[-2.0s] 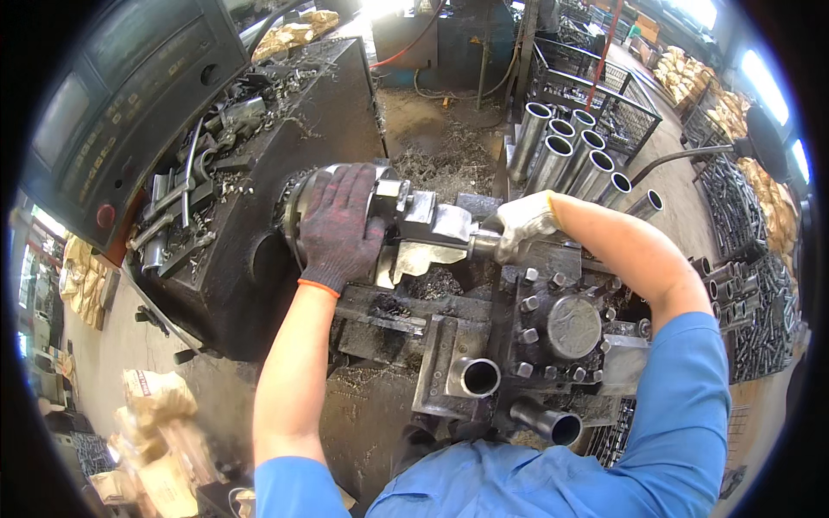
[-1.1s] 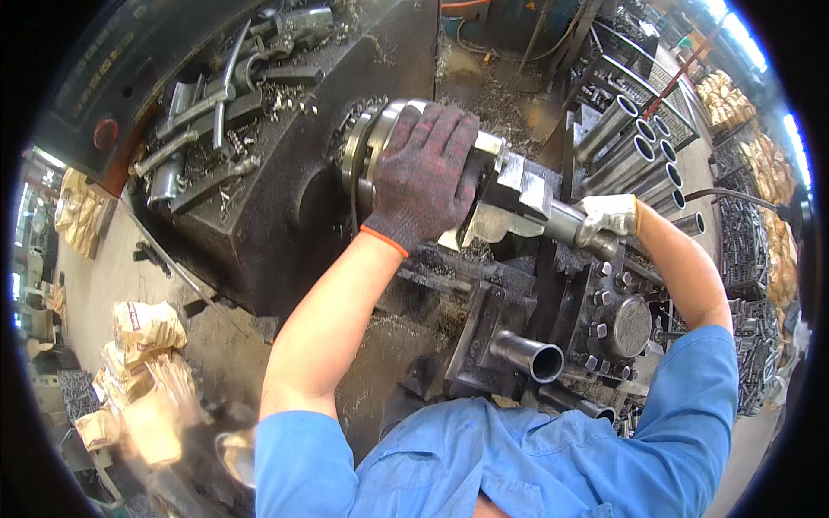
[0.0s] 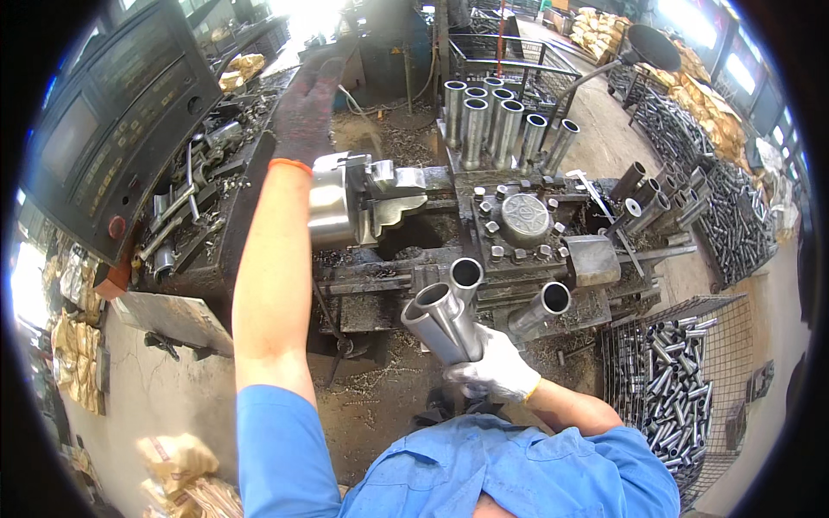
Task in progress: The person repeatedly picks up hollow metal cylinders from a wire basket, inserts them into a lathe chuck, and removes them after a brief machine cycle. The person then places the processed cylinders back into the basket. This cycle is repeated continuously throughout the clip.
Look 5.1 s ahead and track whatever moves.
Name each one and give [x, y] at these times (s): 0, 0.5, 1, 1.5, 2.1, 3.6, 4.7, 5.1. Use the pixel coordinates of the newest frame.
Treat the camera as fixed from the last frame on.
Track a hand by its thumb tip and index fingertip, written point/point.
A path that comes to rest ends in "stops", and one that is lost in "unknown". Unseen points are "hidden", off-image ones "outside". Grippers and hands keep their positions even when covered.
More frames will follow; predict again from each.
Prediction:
flared steel tube: [448, 322] [431, 337] [502, 381] [560, 309] [536, 314] stops
flared steel tube: [540, 310] [540, 310] [540, 310] [499, 329] [386, 360] [447, 185] [424, 182] [436, 188]
steel half sleeve: [429, 333] [416, 344] [403, 357] [390, 360] [375, 363] [445, 194] hidden hidden
steel half sleeve: [462, 320] [441, 330] [445, 320] [445, 320] [432, 319] [442, 178] hidden hidden
left hand: [350, 98]/[338, 76] [413, 312]/[412, 307] [393, 334]/[401, 326] [509, 348]/[488, 304] [331, 334]/[375, 324] [341, 356]/[340, 346] [268, 388]/[280, 396] [232, 367]/[218, 362]
right hand: [450, 375]/[450, 337] [441, 377]/[459, 348] [507, 410]/[492, 371] [531, 336]/[534, 311] [440, 349]/[447, 325] [476, 194]/[466, 171] [434, 208]/[416, 181] [552, 198]/[545, 169]

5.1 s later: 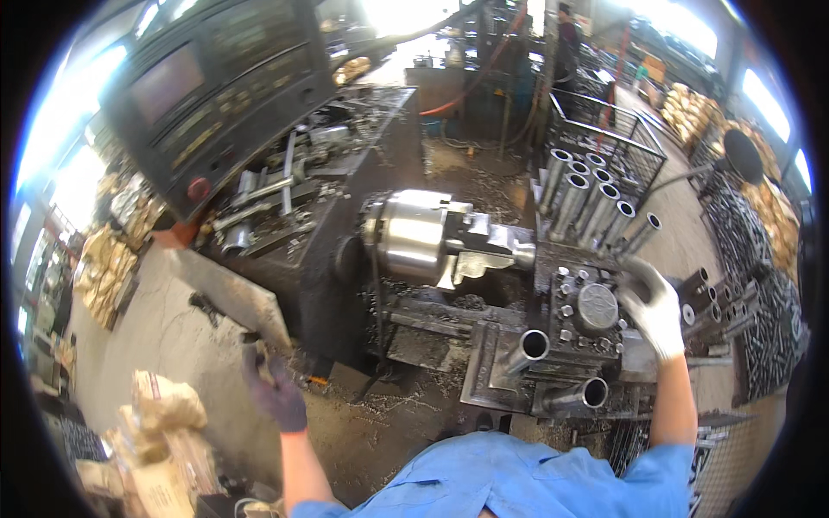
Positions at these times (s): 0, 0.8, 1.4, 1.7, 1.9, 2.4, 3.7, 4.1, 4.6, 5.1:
flared steel tube: [576, 396] [576, 396] outside outside outside hidden hidden hidden hidden hidden
left hand: [274, 358]/[260, 348] [429, 434]/[420, 420] outside outside outside unknown
right hand: [623, 293]/[625, 264] [597, 409]/[604, 381] outside/[390, 504] outside outside unknown

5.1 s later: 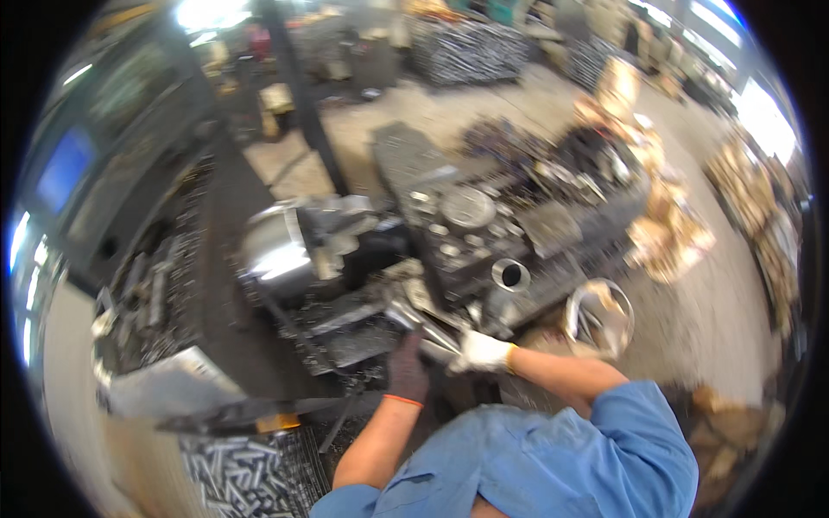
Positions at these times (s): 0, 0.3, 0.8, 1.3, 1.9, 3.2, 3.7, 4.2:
flared steel tube: [504, 290] [504, 290] [500, 290] [385, 366] [359, 213] [378, 208] [378, 208] hidden
flared steel tube: [427, 332] [550, 363] hidden hidden hidden hidden hidden hidden
steel half sleeve: [425, 342] [402, 371] [428, 370] [380, 372] [367, 224] hidden hidden hidden
steel half sleeve: [434, 322] [432, 322] [432, 322] [426, 316] [364, 204] hidden hidden hidden
left hand: [412, 327]/[419, 318] [371, 345]/[402, 340] [403, 340]/[429, 335] [360, 341]/[385, 341] [320, 320]/[319, 295] [271, 422]/[247, 421] [201, 181]/[165, 160] [453, 490]/[452, 493]
right hand: [450, 370]/[470, 361] [569, 383]/[574, 379] [527, 315]/[526, 275] [431, 337]/[436, 317] [399, 227]/[365, 181] [454, 291]/[441, 273] [485, 332]/[471, 318] [439, 388]/[426, 383]

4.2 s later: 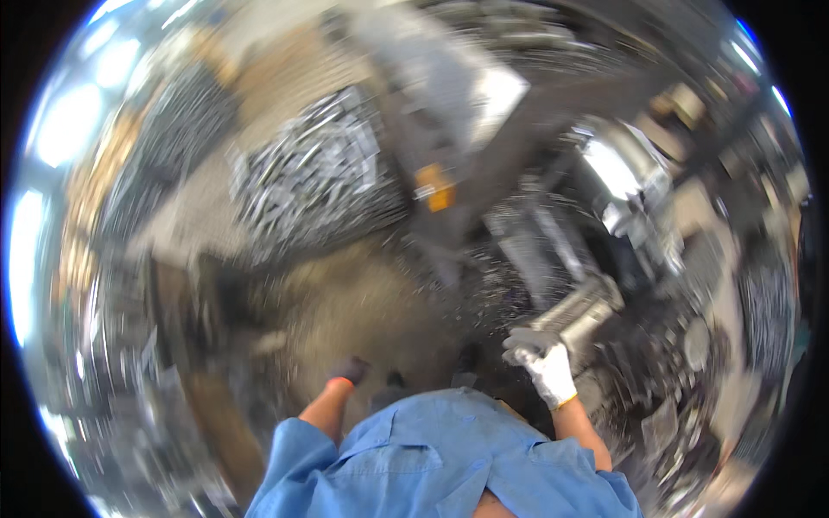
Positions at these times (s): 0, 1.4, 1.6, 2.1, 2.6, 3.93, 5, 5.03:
flared steel tube: hidden [168, 494] [168, 494] [168, 494] [168, 494] [173, 487] [147, 479] [161, 486]
left hand: [369, 366]/[363, 364] outside [318, 508]/[319, 502] [351, 504]/[350, 497] outside outside [176, 512]/[172, 517] [176, 505]/[172, 511]
right hand: [514, 350]/[512, 334] [147, 451]/[141, 455] [167, 484]/[162, 478] [181, 484]/[180, 483] [155, 495]/[151, 492] [180, 478]/[187, 478] [161, 473]/[159, 470] [171, 475]/[172, 473]

